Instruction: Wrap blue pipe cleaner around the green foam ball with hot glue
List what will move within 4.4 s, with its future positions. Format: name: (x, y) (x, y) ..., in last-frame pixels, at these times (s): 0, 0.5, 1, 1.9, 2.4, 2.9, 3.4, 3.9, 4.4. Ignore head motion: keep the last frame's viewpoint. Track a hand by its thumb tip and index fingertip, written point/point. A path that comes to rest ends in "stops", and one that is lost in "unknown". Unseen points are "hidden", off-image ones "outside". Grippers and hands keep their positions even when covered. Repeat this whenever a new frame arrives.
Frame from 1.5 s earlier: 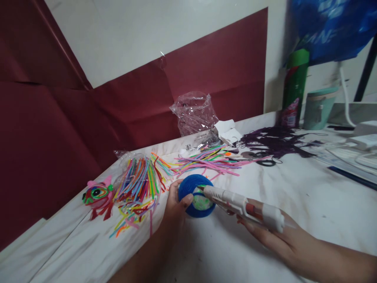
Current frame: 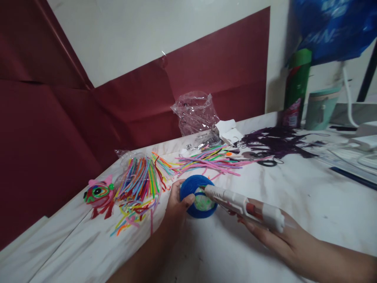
white hot glue gun: (244, 207) (245, 208) (261, 187) (243, 200) (243, 202) (243, 202) (243, 202) (256, 198) (235, 193)
left hand: (193, 194)/(186, 182) (193, 193)/(186, 182) (190, 190)/(185, 183) (192, 194)/(180, 179) (192, 194)/(180, 180) (192, 194)/(181, 180) (192, 194)/(181, 181) (189, 191)/(181, 180) (186, 191)/(186, 180)
right hand: (248, 220)/(248, 231) (247, 224)/(250, 234) (252, 192)/(239, 193) (244, 214)/(233, 218) (244, 217)/(238, 223) (245, 216)/(237, 222) (246, 218)/(240, 224) (251, 212)/(242, 223) (251, 199)/(244, 197)

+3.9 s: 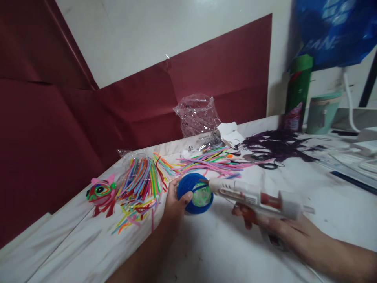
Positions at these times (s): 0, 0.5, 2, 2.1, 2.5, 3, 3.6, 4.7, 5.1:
green foam ball wrapped in blue pipe cleaner: (195, 193) (198, 196) (214, 210) (214, 210) (216, 212) (215, 211) (215, 209) (212, 207) (197, 194)
white hot glue gun: (257, 199) (236, 195) (235, 184) stops
left hand: (190, 191)/(182, 180) (188, 191)/(187, 181) (220, 216)/(204, 192) (220, 216)/(204, 192) (222, 220)/(207, 192) (222, 217)/(206, 191) (217, 210)/(204, 189) (213, 206)/(200, 188) (192, 187)/(189, 183)
right hand: (252, 212)/(243, 223) (252, 201)/(245, 199) (238, 230)/(224, 214) (237, 228)/(223, 213) (240, 213)/(228, 215) (238, 219)/(222, 213) (236, 219)/(221, 206) (233, 219)/(219, 202) (245, 180)/(242, 184)

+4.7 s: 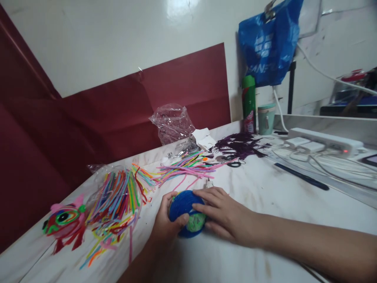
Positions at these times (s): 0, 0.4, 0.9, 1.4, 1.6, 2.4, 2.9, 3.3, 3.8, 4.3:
green foam ball wrapped in blue pipe cleaner: (187, 213) (172, 203) (196, 216) (197, 217) (197, 216) (175, 203) (183, 206) (189, 209) (186, 207) (173, 201)
left hand: (187, 212)/(176, 196) (167, 196)/(165, 193) (196, 221)/(185, 197) (196, 219)/(186, 196) (200, 229)/(187, 194) (172, 199)/(168, 187) (184, 210)/(172, 191) (195, 219)/(178, 191) (189, 215)/(174, 192) (170, 198)/(162, 186)
right hand: (205, 220)/(192, 206) (213, 181)/(212, 185) (201, 222)/(196, 191) (199, 217)/(195, 191) (200, 214)/(195, 191) (217, 202)/(223, 198) (207, 202)/(204, 196) (204, 214)/(198, 215) (204, 204)/(199, 201) (236, 217)/(232, 209)

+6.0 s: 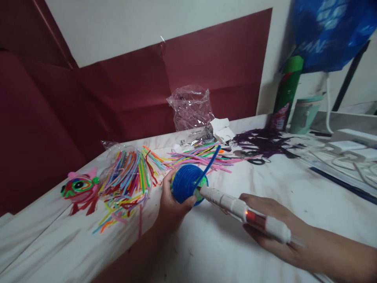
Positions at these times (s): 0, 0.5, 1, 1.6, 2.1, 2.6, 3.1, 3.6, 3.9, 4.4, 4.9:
green foam ball wrapped in blue pipe cleaner: (189, 185) (180, 182) (198, 193) (185, 183) stops
white hot glue gun: (244, 212) (250, 196) (266, 179) (252, 202) (253, 211) (253, 226) (254, 225) (255, 227) stops
left hand: (194, 195)/(176, 171) (178, 182)/(169, 168) (201, 212)/(184, 175) (191, 198)/(171, 170) stops
right hand: (244, 224)/(245, 233) (246, 210)/(238, 213) (252, 190)/(242, 198) (248, 213)/(238, 222) (250, 228)/(238, 226) (249, 223)/(242, 232) (246, 223)/(241, 231) (247, 224)/(242, 230) (246, 224)/(243, 230) (247, 225)/(243, 231) (247, 219)/(246, 231)

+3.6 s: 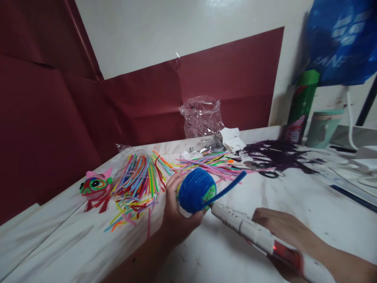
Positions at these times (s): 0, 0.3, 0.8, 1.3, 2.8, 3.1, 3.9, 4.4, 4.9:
green foam ball wrapped in blue pipe cleaner: (197, 191) (197, 191) (197, 191) (197, 191) (196, 192) (197, 194) (216, 208) (214, 206) (222, 211)
white hot glue gun: (267, 240) (267, 240) (268, 241) (268, 240) (241, 209) (244, 217) stops
left hand: (202, 206)/(183, 177) (201, 206)/(184, 177) (201, 206)/(183, 177) (202, 206)/(184, 177) (200, 202)/(184, 177) (201, 204)/(186, 178) (214, 221)/(208, 188) (219, 218)/(201, 187) (220, 224)/(215, 191)
right hand: (259, 238)/(253, 244) (258, 238)/(254, 245) (259, 239)/(254, 245) (259, 234)/(258, 246) (260, 217)/(252, 215) (257, 225)/(251, 221) (247, 232)/(230, 216) (249, 198)/(259, 217) (235, 220)/(234, 192)

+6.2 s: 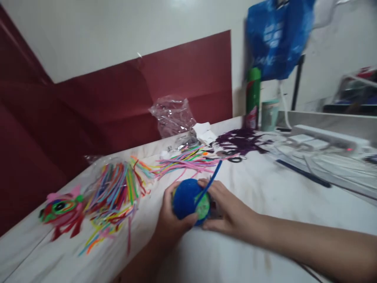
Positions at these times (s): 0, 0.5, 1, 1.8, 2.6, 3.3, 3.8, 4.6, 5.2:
green foam ball wrapped in blue pipe cleaner: (191, 202) (173, 191) (172, 191) (180, 199) (182, 199) (181, 199) (172, 193) (180, 195) (180, 196)
dark flat stick tool: (303, 173) (288, 170) (276, 168) (200, 199) (207, 202) (206, 196) (246, 165) (256, 175) (256, 175)
left hand: (198, 210)/(179, 184) (176, 191)/(161, 175) (179, 193)/(163, 177) (184, 212)/(171, 183) (186, 212)/(173, 183) (186, 211)/(172, 182) (172, 198)/(162, 180) (184, 209)/(169, 180) (182, 206)/(171, 181)
right hand: (201, 225)/(196, 187) (253, 163)/(250, 155) (274, 171)/(272, 164) (203, 200)/(191, 202) (200, 192)/(198, 199) (206, 194)/(195, 194) (237, 160)/(235, 155) (208, 183)/(213, 191) (206, 221)/(199, 222)

